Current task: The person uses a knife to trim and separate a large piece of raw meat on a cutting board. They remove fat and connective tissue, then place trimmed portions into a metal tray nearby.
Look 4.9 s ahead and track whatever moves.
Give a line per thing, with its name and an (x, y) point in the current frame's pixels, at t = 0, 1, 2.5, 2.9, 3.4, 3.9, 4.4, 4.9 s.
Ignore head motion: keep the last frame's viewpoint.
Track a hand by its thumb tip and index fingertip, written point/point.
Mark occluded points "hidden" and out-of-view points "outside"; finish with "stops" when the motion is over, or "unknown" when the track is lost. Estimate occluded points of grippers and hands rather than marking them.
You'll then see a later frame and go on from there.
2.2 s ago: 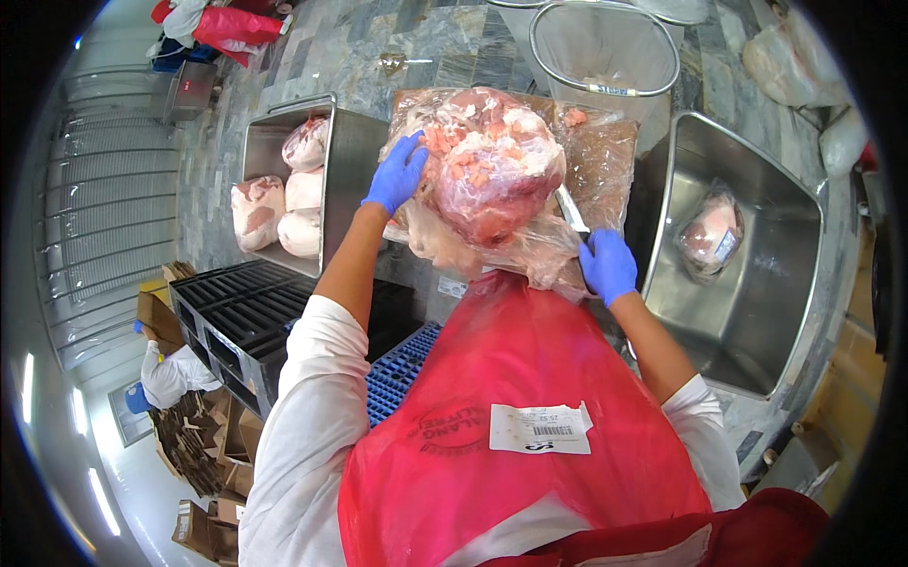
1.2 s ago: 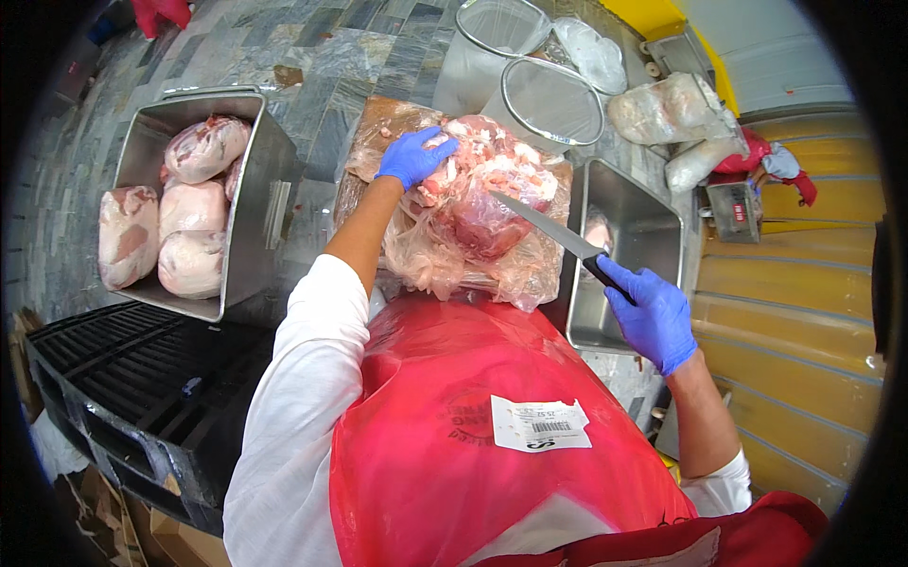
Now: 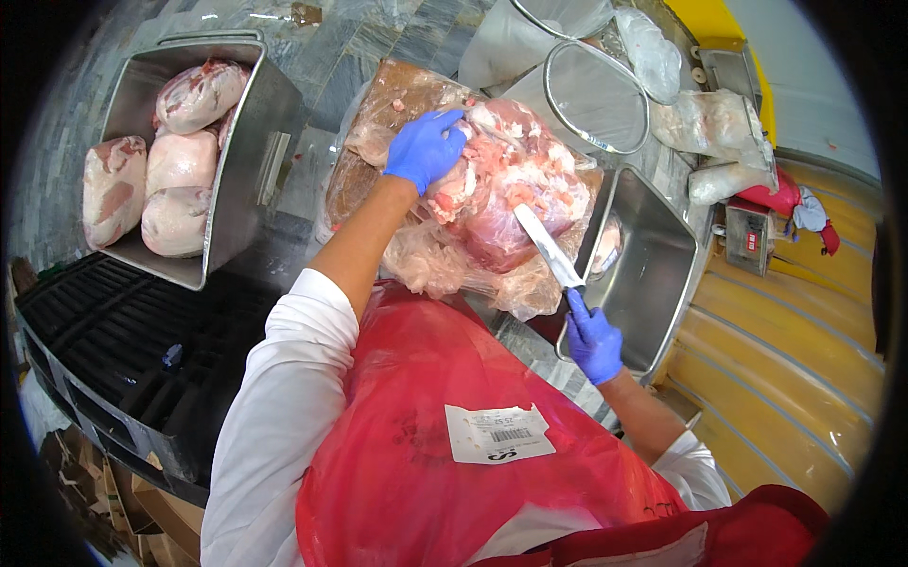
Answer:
black-handled knife: (559, 264) (623, 243) (589, 289) (598, 286) (590, 260) (581, 254) (537, 249) (590, 294)
left hand: (459, 129)/(455, 112) (483, 149)/(470, 116) (468, 141)/(466, 114) (476, 136)/(470, 105) (478, 145)/(469, 112) (478, 141)/(476, 112) (468, 140)/(465, 110) (474, 133)/(464, 101)
right hand: (570, 318)/(570, 289) (657, 294)/(648, 264) (593, 342)/(600, 315) (627, 340)/(622, 306) (634, 315)/(617, 277) (611, 297)/(597, 271) (543, 289)/(544, 269) (614, 348)/(612, 321)

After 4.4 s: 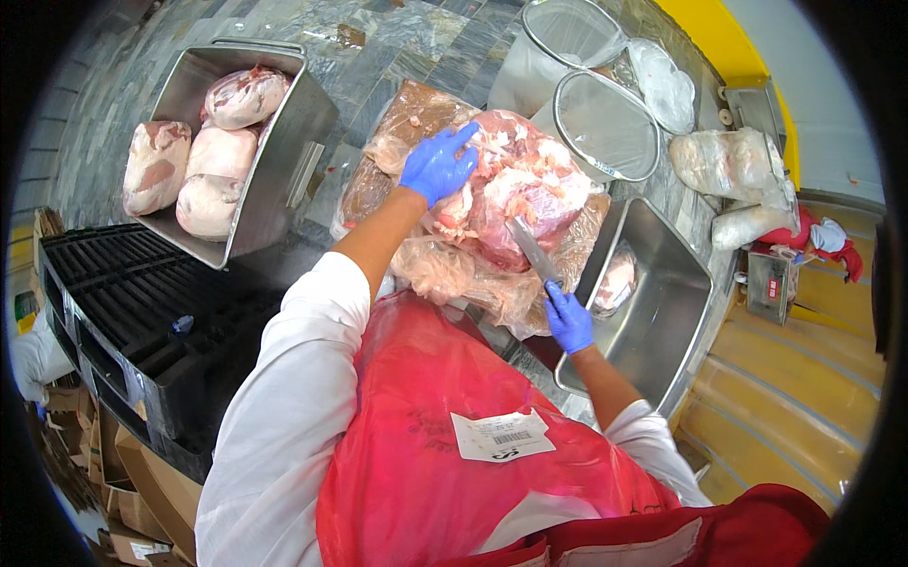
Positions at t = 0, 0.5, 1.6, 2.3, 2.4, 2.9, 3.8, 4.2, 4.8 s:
black-handled knife: (539, 262) (578, 296) (556, 267) (530, 266) (530, 265) (535, 258) (576, 258) (576, 268) (586, 259)
large piece of raw meat: (512, 186) (516, 183) (519, 195) (511, 190) (509, 186) (495, 184) (507, 181) (520, 198) (516, 206)
left hand: (474, 150)/(473, 124) (481, 145)/(475, 117) (483, 146)/(474, 122) (483, 148)/(471, 129) (472, 149)/(463, 130) (480, 247)/(483, 229) (533, 228)/(528, 208) (522, 256)/(530, 224) (494, 269)/(504, 233)
right hand: (544, 303)/(545, 282) (603, 356)/(600, 325) (599, 314)/(576, 279) (522, 305)/(532, 280) (516, 303)/(529, 279) (528, 298)/(537, 271) (575, 308)/(585, 283) (574, 317)/(585, 290) (621, 304)/(615, 284)

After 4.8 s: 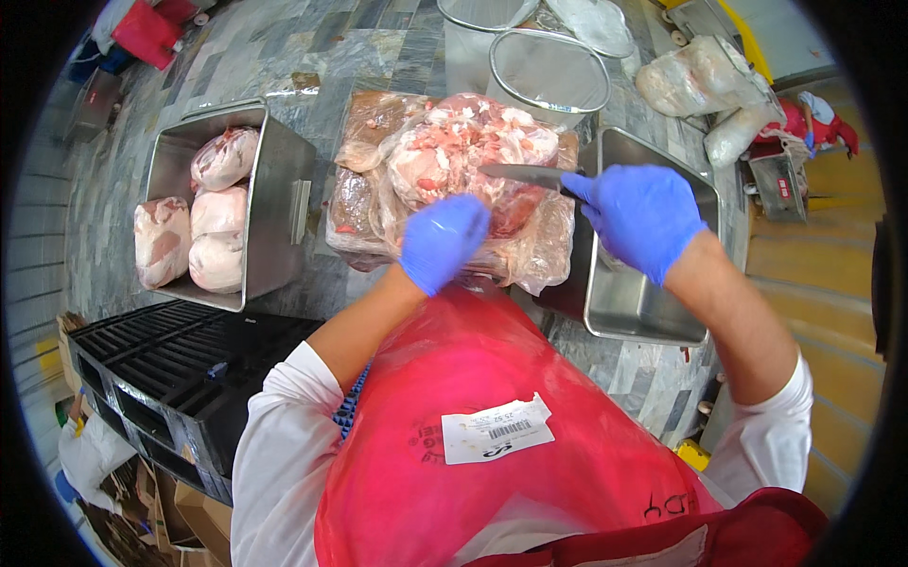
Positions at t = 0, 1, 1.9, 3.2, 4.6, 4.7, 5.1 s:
black-handled knife: (546, 177) (545, 180) (530, 197) (531, 204) (541, 186) stops
left hand: (477, 228)/(476, 192) (433, 180)/(431, 171) (426, 169)/(424, 149) (432, 169)/(427, 174) (443, 196)/(445, 188) (439, 206)/(442, 196) (443, 207)/(436, 201)
right hand: (597, 207)/(585, 192) (598, 220)/(581, 200) (569, 242)/(556, 211) (576, 247)/(558, 221) (571, 227)/(565, 214) (568, 229)/(563, 213) (574, 240)/(567, 212)

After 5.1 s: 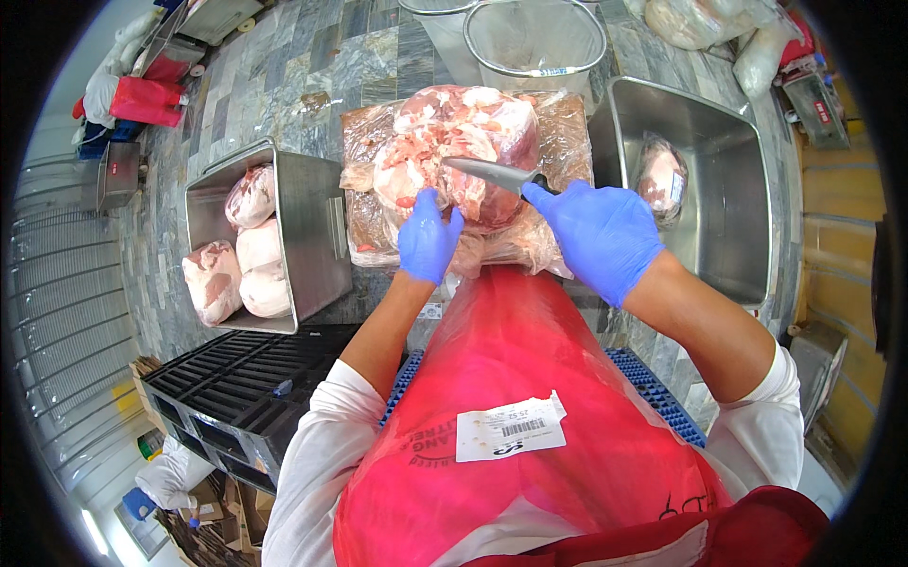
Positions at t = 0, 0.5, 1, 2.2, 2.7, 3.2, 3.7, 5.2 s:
black-handled knife: (511, 179) (494, 173) (511, 188) (519, 184) (519, 180) (522, 178) (522, 188) (523, 197)
left hand: (447, 208)/(439, 203) (445, 194)/(437, 201) (434, 178)/(400, 139) (398, 132)/(403, 131) (427, 124)/(428, 124) (388, 122)/(384, 123) (435, 162)/(424, 167) (435, 159)/(424, 166)
right hand: (566, 229)/(554, 198) (550, 219)/(527, 191) (573, 239)/(534, 200) (582, 220)/(541, 195) (579, 215)/(547, 194) (578, 216)/(550, 194) (585, 245)/(552, 207) (575, 255)/(548, 215)

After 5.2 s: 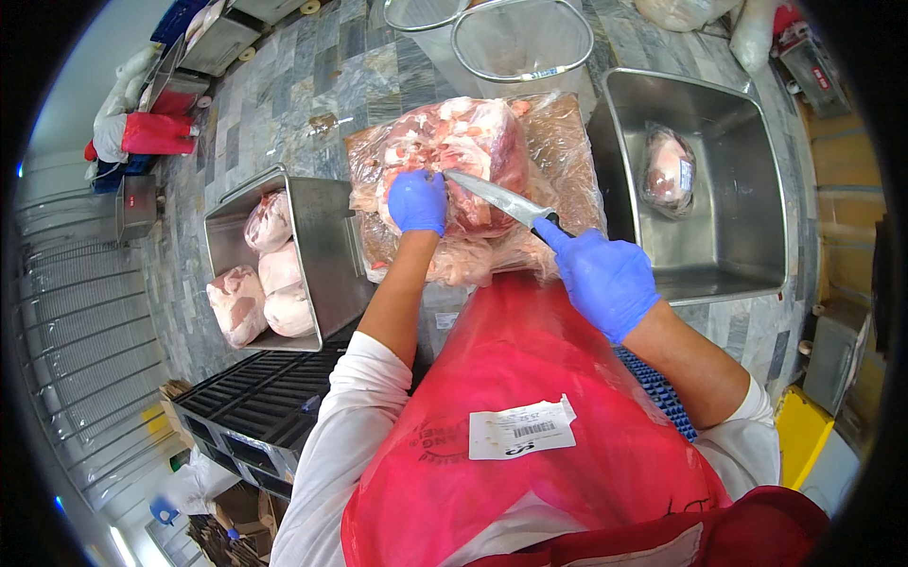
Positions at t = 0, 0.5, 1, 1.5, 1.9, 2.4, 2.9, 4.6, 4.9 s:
black-handled knife: (515, 206) (513, 208) (517, 208) (495, 185) (461, 160) (488, 195) (493, 202) (501, 218) (509, 226)
left hand: (435, 174)/(426, 182) (429, 175)/(427, 178) (451, 215)/(435, 185) (430, 208)/(426, 209) (422, 208)/(423, 207) (419, 211)/(420, 208) (410, 202)/(416, 202) (415, 209)/(414, 206) (419, 213)/(417, 209)
right hand: (572, 258)/(541, 221) (575, 266)/(545, 228) (573, 263)/(544, 224) (551, 211)/(523, 195) (523, 146)/(507, 154) (551, 232)/(521, 206) (552, 227)/(528, 213) (547, 258)/(518, 230) (553, 267)/(533, 242)

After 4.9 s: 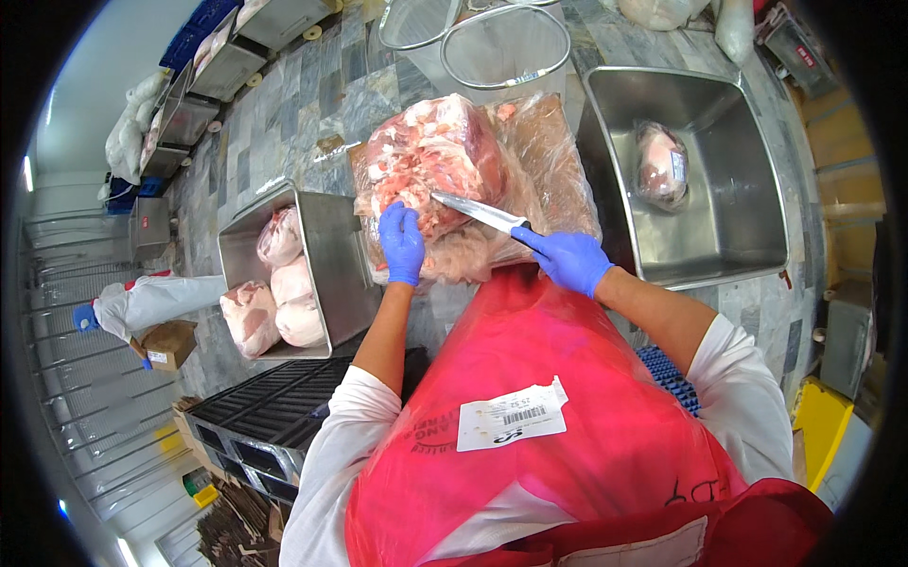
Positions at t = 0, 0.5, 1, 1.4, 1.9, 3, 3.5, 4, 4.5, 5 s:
black-handled knife: (495, 218) (500, 214) (521, 220) (532, 227) (519, 221) (540, 222) (525, 217) (511, 211) (527, 207) (526, 214)
left hand: (414, 214)/(412, 211) (406, 210)/(406, 209) (418, 190)/(402, 197) (415, 185)/(407, 191) (418, 210)/(417, 215) (432, 208)/(414, 216) (424, 211)/(414, 221) (426, 216)/(420, 226) (409, 199)/(412, 211) (423, 206)/(427, 219)
right hand: (540, 255)/(519, 232) (537, 249)/(521, 224) (562, 252)/(547, 232) (575, 260)/(560, 239) (560, 255)/(543, 231) (587, 252)/(569, 232) (566, 249)/(547, 228) (559, 238)/(533, 220) (574, 239)/(553, 216) (580, 243)/(560, 224)

